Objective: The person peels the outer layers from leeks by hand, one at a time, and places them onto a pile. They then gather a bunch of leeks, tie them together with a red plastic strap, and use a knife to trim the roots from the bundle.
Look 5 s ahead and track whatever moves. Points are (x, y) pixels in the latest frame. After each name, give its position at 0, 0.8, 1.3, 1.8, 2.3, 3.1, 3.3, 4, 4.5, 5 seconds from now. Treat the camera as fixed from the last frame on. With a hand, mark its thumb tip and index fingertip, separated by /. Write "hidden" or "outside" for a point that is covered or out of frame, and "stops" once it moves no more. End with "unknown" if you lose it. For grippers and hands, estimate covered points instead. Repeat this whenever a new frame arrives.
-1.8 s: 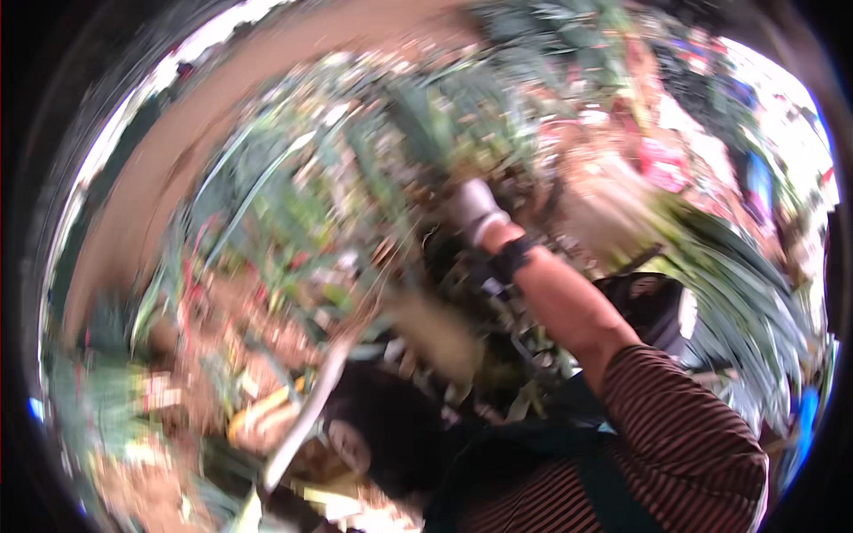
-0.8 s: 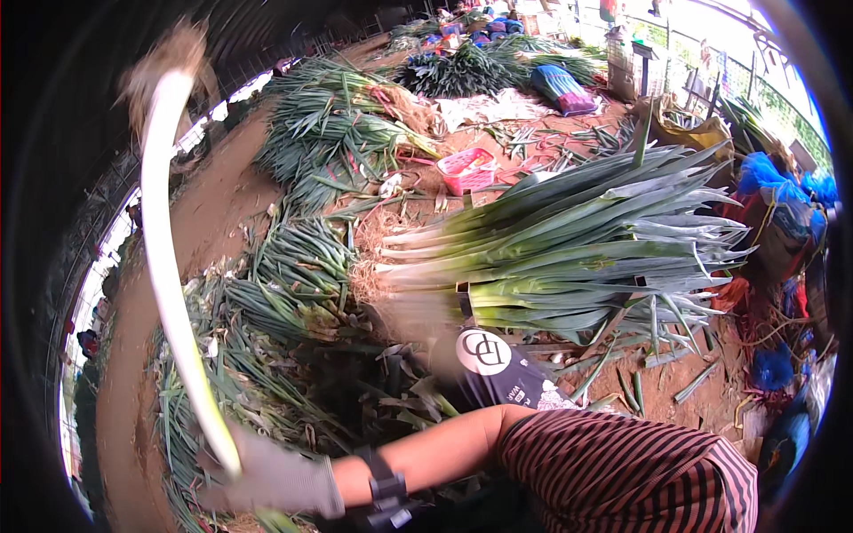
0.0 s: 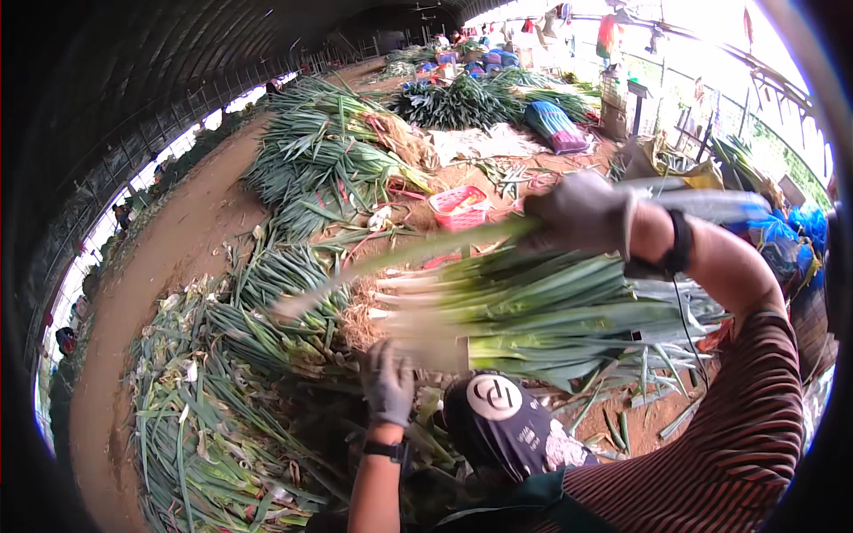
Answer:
long thick leek: (500, 232) (538, 287) (520, 302) (520, 309) (519, 310) (507, 298) (516, 312) (513, 310) hidden hidden
left hand: (406, 360)/(393, 342) (454, 336)/(438, 326) (453, 334)/(437, 326) (452, 335)/(434, 320) (454, 334)/(435, 318) (450, 324)/(436, 304) (451, 333)/(439, 313) (448, 329)/(439, 311) (382, 369)/(360, 353) outside
right hand: (522, 248)/(545, 213) (579, 277)/(590, 267) (538, 308)/(555, 294) (536, 313)/(548, 300) (544, 314)/(560, 301) (522, 299)/(538, 288) (542, 310)/(556, 300) (533, 306)/(549, 295) (537, 288)/(518, 268) (360, 472)/(357, 455)

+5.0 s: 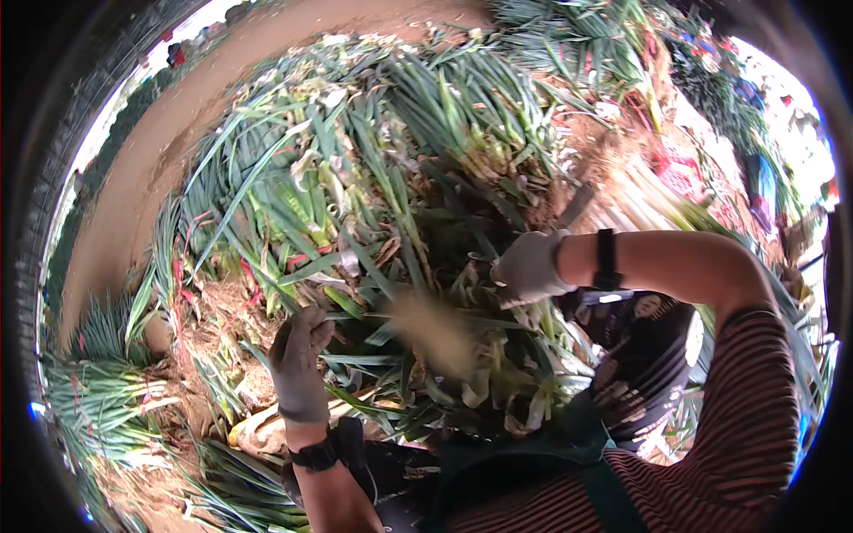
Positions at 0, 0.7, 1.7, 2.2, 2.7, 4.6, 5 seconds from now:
thin leek: (389, 187) (390, 174) (350, 334) (297, 352) (265, 382) hidden hidden
leek with broad leaves: hidden hidden hidden hidden hidden (289, 307) (286, 284)
left hand: (300, 321)/(314, 311) (307, 335)/(322, 333) (347, 330)/(361, 325) (324, 343)/(335, 319) (223, 365)/(237, 368) outside (307, 510)/(310, 508)
right hand: (508, 301)/(514, 281) (415, 218)/(425, 211) (475, 381)/(480, 340) (410, 312)/(406, 320) (491, 425)/(493, 416) (379, 344)/(381, 339) (322, 330)/(333, 329)

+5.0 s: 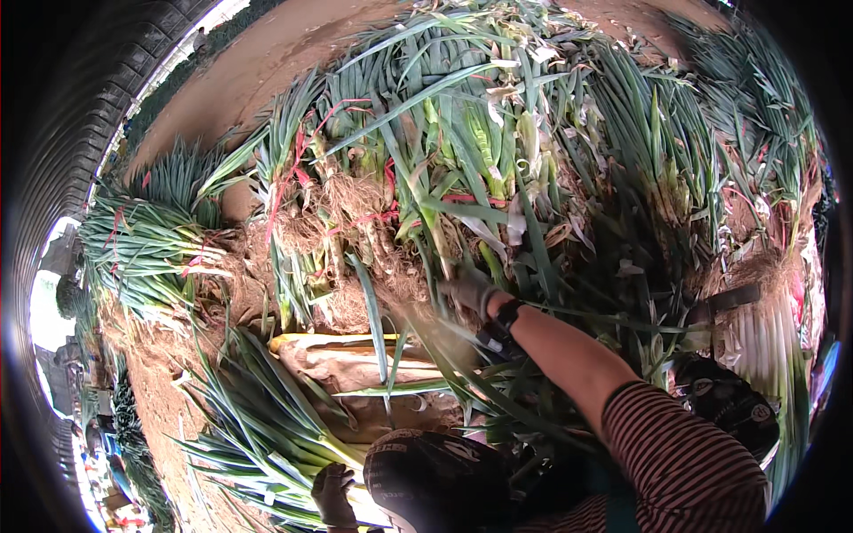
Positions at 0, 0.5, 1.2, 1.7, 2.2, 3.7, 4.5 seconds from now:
leek with broad leaves: (429, 220) (531, 310) (523, 487) (474, 479) (496, 469) (521, 416) (445, 516)
left hand: (328, 466)/(332, 463) (360, 417)/(376, 390) (551, 471)/(550, 443) (486, 498)/(457, 442) (480, 469)/(450, 416) (575, 452)/(577, 434) (450, 523)/(448, 482)
right hand: (444, 286)/(452, 289) (583, 424)/(591, 399) (574, 462)/(575, 446) (606, 387)/(609, 382) (590, 451)/(615, 406) (645, 487)/(601, 477) (563, 468)/(572, 455)

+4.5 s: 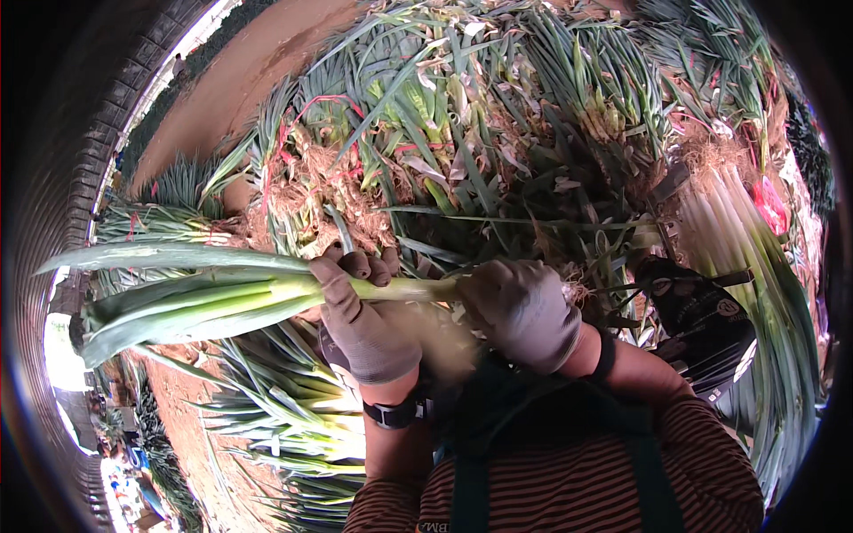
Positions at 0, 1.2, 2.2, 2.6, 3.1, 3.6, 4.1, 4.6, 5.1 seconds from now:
leek with broad leaves: (340, 288) (334, 319) (340, 320) (366, 317) (361, 258) (653, 148) (756, 244) (785, 288) (772, 238)
left hand: (329, 267)/(338, 253) (248, 282)/(272, 279) (251, 304)/(278, 314) (279, 276)/(291, 287) (280, 269)/(299, 260) (459, 279)/(418, 219) (637, 208)/(635, 161) (584, 204)/(577, 188) (476, 153)/(474, 152)
right hand: (471, 303)/(473, 285) (438, 351)/(463, 377) (540, 343)/(532, 304) (560, 403)/(557, 388) (575, 344)/(568, 284) (722, 126)/(689, 143) unknown

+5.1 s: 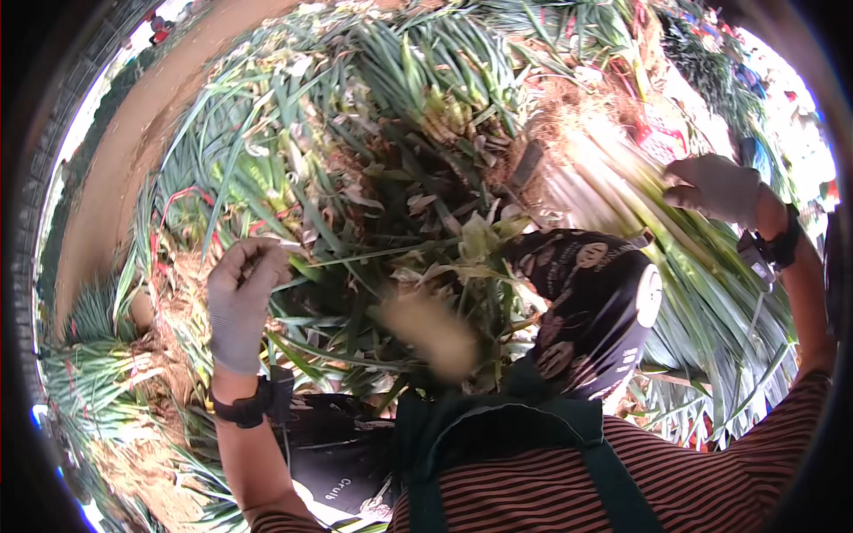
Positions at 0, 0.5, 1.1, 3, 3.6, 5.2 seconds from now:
tied bundle of unpeeled leeks: (253, 180) (253, 180) (253, 180) (287, 182) (242, 202) (262, 212)
left hand: (275, 256)/(277, 252) (275, 345)/(274, 335) (298, 325)/(298, 312) (275, 260)/(280, 245) (330, 297)/(338, 286) (253, 268)/(265, 268)
right hand: (666, 207)/(670, 183) (483, 259)/(498, 254) (374, 305)/(383, 296) (363, 181)/(364, 192) (262, 238)/(257, 202) (314, 263)/(317, 259)

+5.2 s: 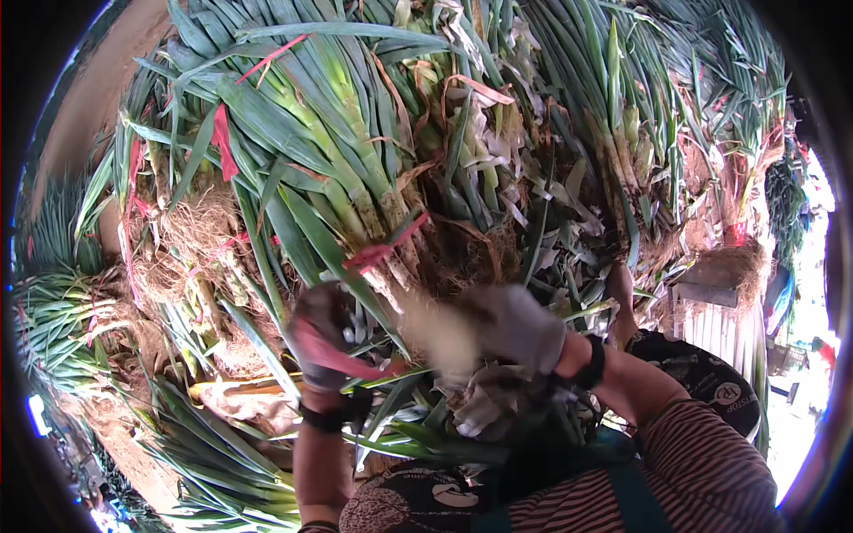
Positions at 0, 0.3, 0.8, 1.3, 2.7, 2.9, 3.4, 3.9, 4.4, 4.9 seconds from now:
red plastic strap: (373, 253) (361, 253) (369, 261) (382, 259) (394, 261) (399, 271) (412, 273) (397, 284) (400, 277) (411, 275)
left hand: (325, 298)/(340, 291) (296, 279)/(309, 284) (335, 302)/(347, 320) (358, 313)/(365, 326) (382, 251)/(381, 253) (387, 254)/(382, 254) (374, 290)/(355, 280) (435, 302)/(425, 301) (442, 307)/(436, 300) (429, 309)/(422, 308)
right hand: (457, 328)/(453, 313) (430, 275)/(438, 263) (384, 258)/(389, 270) (407, 272)/(430, 280) (408, 275)/(411, 258) (404, 269)/(422, 261) (432, 281)/(438, 286) (440, 396)/(442, 393) (410, 295)/(429, 273) (435, 277)/(439, 276)

